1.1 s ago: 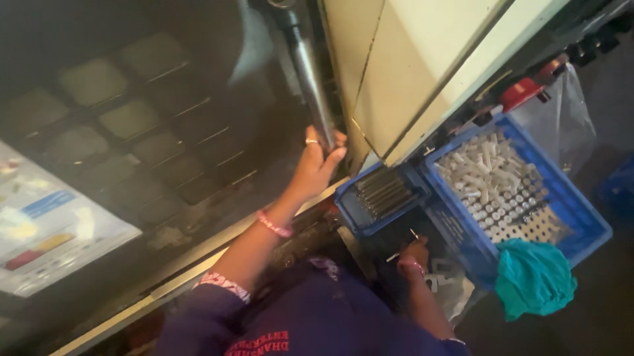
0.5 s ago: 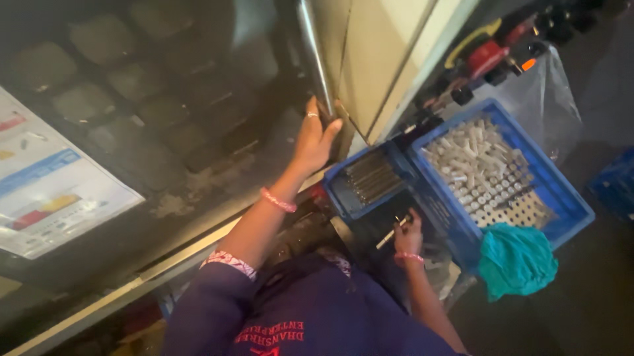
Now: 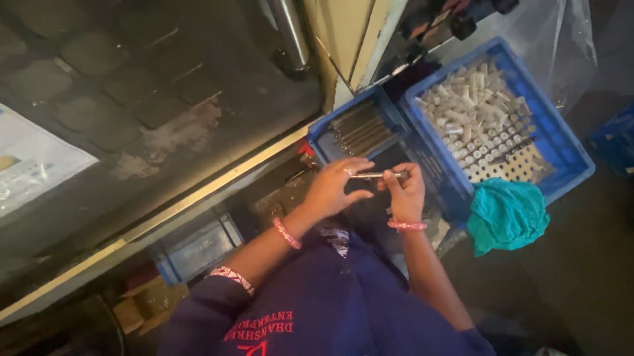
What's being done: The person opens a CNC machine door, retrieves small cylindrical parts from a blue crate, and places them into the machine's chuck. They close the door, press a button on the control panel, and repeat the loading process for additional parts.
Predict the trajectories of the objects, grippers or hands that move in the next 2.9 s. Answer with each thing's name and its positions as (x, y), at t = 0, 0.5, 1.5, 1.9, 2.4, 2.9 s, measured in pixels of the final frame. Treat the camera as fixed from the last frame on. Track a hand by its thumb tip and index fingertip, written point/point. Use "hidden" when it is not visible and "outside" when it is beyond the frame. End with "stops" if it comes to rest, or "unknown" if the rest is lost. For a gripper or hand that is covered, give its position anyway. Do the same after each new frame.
slim steel rod: (377, 175) (390, 182) (405, 204) (381, 202) (366, 226) (397, 206)
left hand: (371, 194)/(370, 162) (371, 189)/(372, 177) (401, 207)/(396, 201) (366, 207)/(355, 204) (366, 225)/(357, 218) (353, 219)/(352, 217)
right hand: (387, 172)/(396, 170) (408, 181)/(415, 180) (403, 200)/(406, 200) (397, 198)/(400, 198) (369, 238)/(370, 230) (387, 219)/(400, 210)

